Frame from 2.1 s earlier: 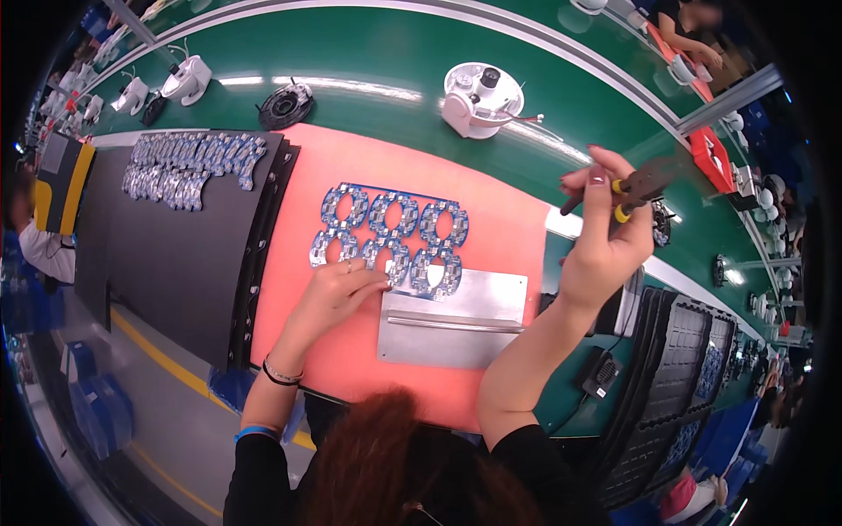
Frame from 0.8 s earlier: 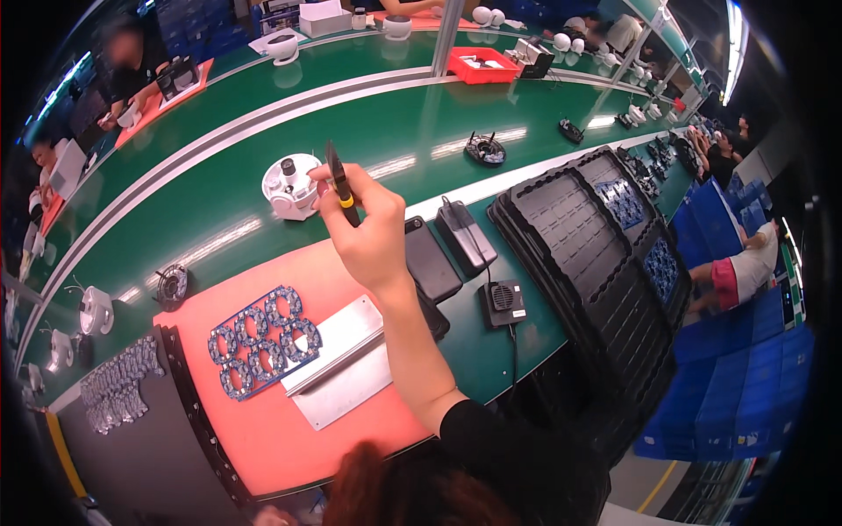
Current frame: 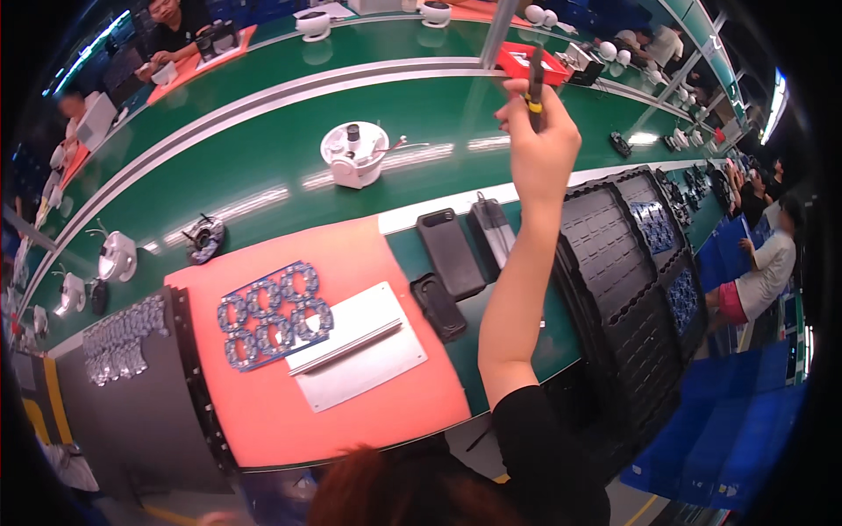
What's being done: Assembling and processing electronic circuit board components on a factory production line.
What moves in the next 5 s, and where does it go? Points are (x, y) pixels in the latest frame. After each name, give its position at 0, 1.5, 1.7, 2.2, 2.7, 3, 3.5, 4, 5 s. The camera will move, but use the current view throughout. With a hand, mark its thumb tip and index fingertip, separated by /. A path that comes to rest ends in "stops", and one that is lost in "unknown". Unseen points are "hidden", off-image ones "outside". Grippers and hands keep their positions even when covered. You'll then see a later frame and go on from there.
black and yellow cutting pliers: (535, 97) (439, 137) (445, 138) (482, 105) (280, 81) (305, 153) (315, 221) (338, 221) (316, 214)
left hand: outside (421, 119)/(418, 122) (430, 120)/(427, 123) (450, 107)/(449, 107) outside (318, 503)/(321, 503) (296, 492)/(298, 492) (240, 372)/(233, 362) (235, 376)/(233, 369)
right hand: (495, 89)/(490, 81) (451, 141)/(453, 133) (453, 136)/(456, 135) (485, 110)/(491, 110) (269, 89)/(286, 91) (269, 156)/(264, 167) (296, 231)/(304, 224) (325, 215)/(327, 210) (306, 207)/(311, 202)

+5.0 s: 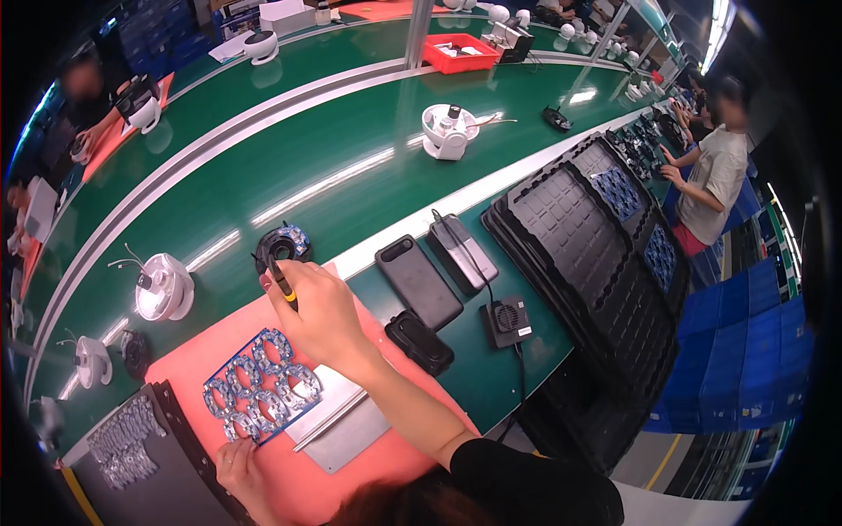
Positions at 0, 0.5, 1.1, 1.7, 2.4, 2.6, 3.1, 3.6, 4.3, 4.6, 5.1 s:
black and yellow cutting pliers: (284, 288) (295, 283) (306, 258) (314, 253) (315, 256) (317, 253) (311, 257) (302, 262) (298, 263) (293, 264) (285, 266)
blue six-ring circuit board panel: (262, 388) (262, 388) (262, 388) (260, 390) (256, 388) (254, 387) (254, 393) (252, 394) (253, 390) (255, 389) (239, 400)
left hand: (250, 449)/(246, 443) (225, 451)/(224, 446) (221, 431)/(213, 423) (237, 421)/(231, 417) (245, 425)/(237, 425) (246, 426)/(238, 427) (224, 429)/(234, 430) (200, 412)/(210, 414) (211, 410)/(207, 405) (209, 412)/(207, 409) (196, 436)/(202, 440)
right hand: (272, 284)/(275, 276) (274, 284)/(279, 280) (276, 264)/(276, 266) (284, 258)/(286, 260) (286, 264)/(289, 265) (289, 261)/(290, 262) (282, 263)/(285, 264) (272, 271)/(276, 270) (270, 270)/(276, 273) (265, 273)/(271, 276) (259, 277)/(265, 278)

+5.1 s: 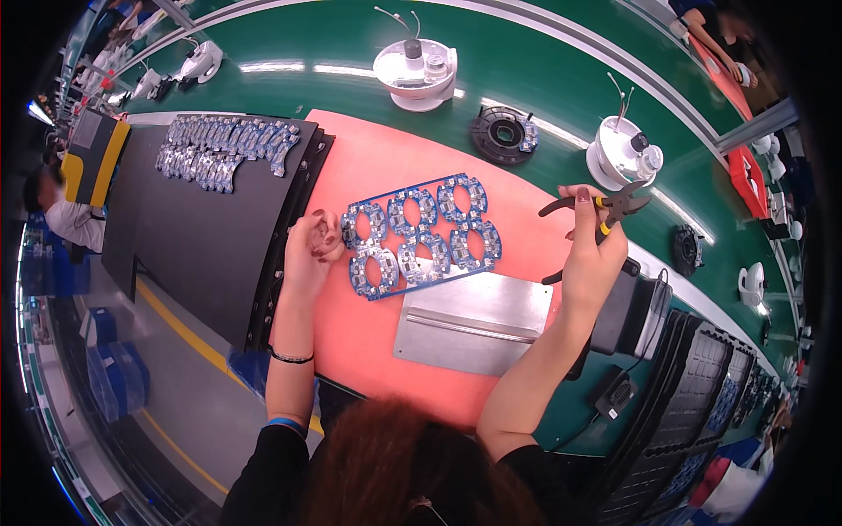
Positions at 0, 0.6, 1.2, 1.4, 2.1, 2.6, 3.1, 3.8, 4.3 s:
black and yellow cutting pliers: (609, 209) (612, 212) (627, 219) (623, 218) (637, 300) (736, 330) (738, 235) (719, 202) (723, 216)
left hand: (323, 213)/(326, 223) (372, 242)/(368, 233) (368, 247)/(362, 241) (335, 279)/(331, 277) (274, 340)/(272, 338) (286, 459)/(275, 452) (711, 226)/(702, 208) (701, 189)/(699, 186) (715, 205)/(714, 203)
right hand: (586, 190)/(575, 189) (591, 192)/(577, 190) (603, 201)/(589, 196) (601, 199)/(589, 196) (637, 281)/(612, 273) (730, 329)/(736, 333) (743, 243)/(748, 241) (729, 201)/(729, 201) (734, 218)/(734, 220)

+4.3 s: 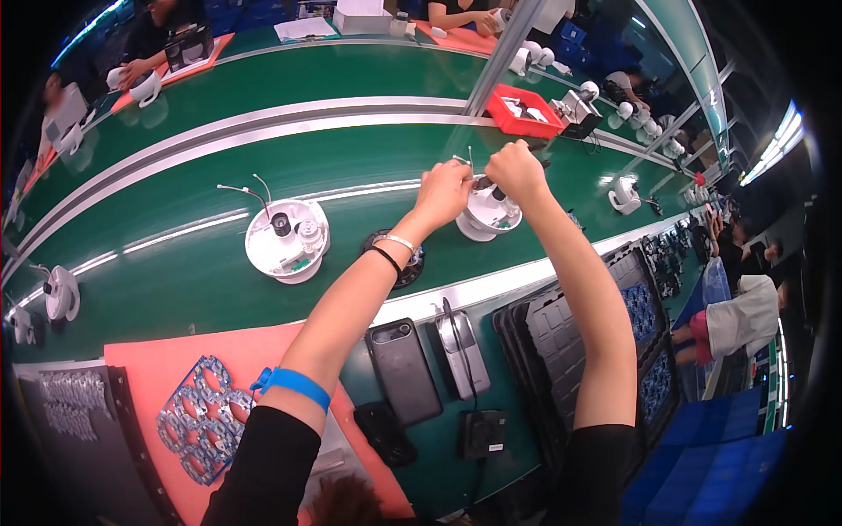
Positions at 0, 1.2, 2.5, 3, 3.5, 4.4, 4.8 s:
black and yellow cutting pliers: (489, 179) (346, 189) outside (232, 457) (360, 375) (267, 383) (290, 374)
blue six-ring circuit board panel: (208, 419) (208, 419) (208, 419) (208, 419) (208, 419) (206, 428) (185, 421)
left hand: (469, 180)/(468, 178) (298, 212)/(295, 216) outside (224, 520)/(212, 512) outside (199, 407)/(174, 368) (151, 393)/(140, 370)
right hand: (502, 170)/(504, 172) (354, 175)/(354, 172) (184, 511)/(175, 519) (207, 435)/(190, 437) (302, 346)/(300, 331) (248, 368)/(245, 350) (264, 363)/(269, 341)

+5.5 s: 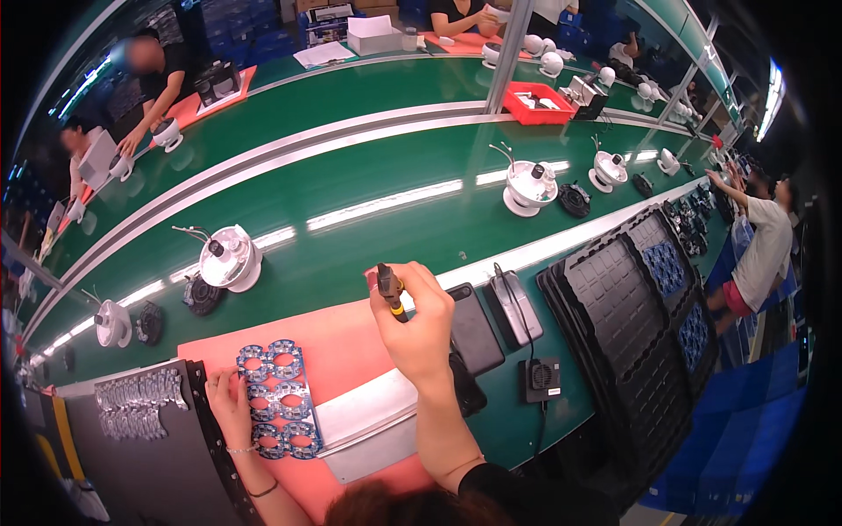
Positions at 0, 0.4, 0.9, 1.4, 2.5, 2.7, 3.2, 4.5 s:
black and yellow cutting pliers: (393, 296) (376, 301) (358, 305) (333, 313) (298, 326) (293, 324) (281, 322) (312, 308)
blue six-ring circuit board panel: (279, 400) (271, 407) (260, 408) (240, 397) (230, 398) (228, 398) (216, 399) (216, 399)
left hand: (241, 382)/(234, 370) (227, 385)/(225, 380) (221, 384)/(220, 381) (199, 378)/(198, 375) (190, 375)/(187, 376) (187, 375)/(186, 376) (184, 375)/(183, 374) (299, 232)/(289, 238)
right hand: (373, 287)/(377, 271) (360, 290)/(361, 280) (342, 300)/(344, 285) (319, 312)/(320, 291) (288, 325)/(288, 302) (283, 325)/(282, 302) (271, 319)/(272, 301) (313, 319)/(314, 299)

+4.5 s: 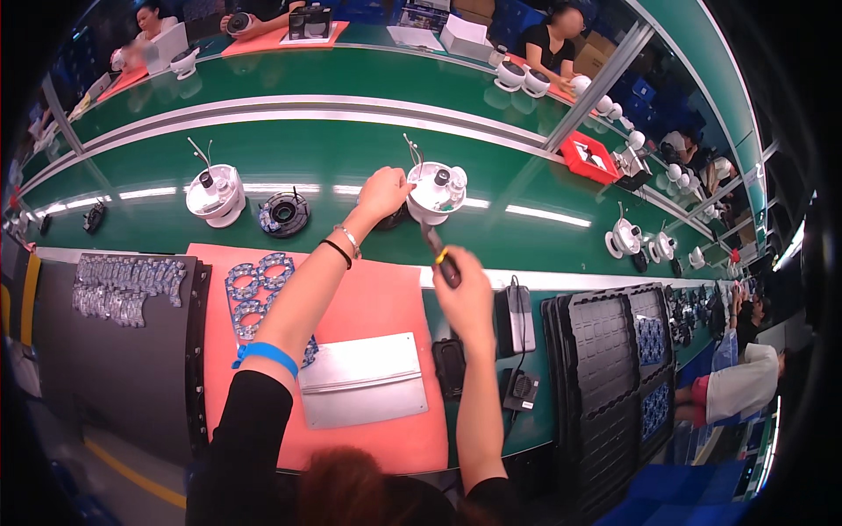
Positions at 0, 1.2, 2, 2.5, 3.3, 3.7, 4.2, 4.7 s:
black and yellow cutting pliers: (441, 256) (476, 159) (295, 150) (305, 156) (305, 142) (232, 190) (189, 281) (285, 291)
left hand: (414, 185)/(398, 185) (443, 152)/(429, 158) (254, 173)/(245, 174) (267, 176)/(270, 171) (238, 115)/(240, 109) (125, 505)/(124, 490) (191, 490)/(182, 484) (220, 399)/(212, 381)
right hand: (437, 266)/(446, 249) (492, 159)/(491, 152) (315, 148)/(292, 135) (321, 147)/(296, 142) (317, 134)/(296, 130) (259, 182)/(205, 182) (197, 287)/(169, 275) (272, 295)/(265, 263)

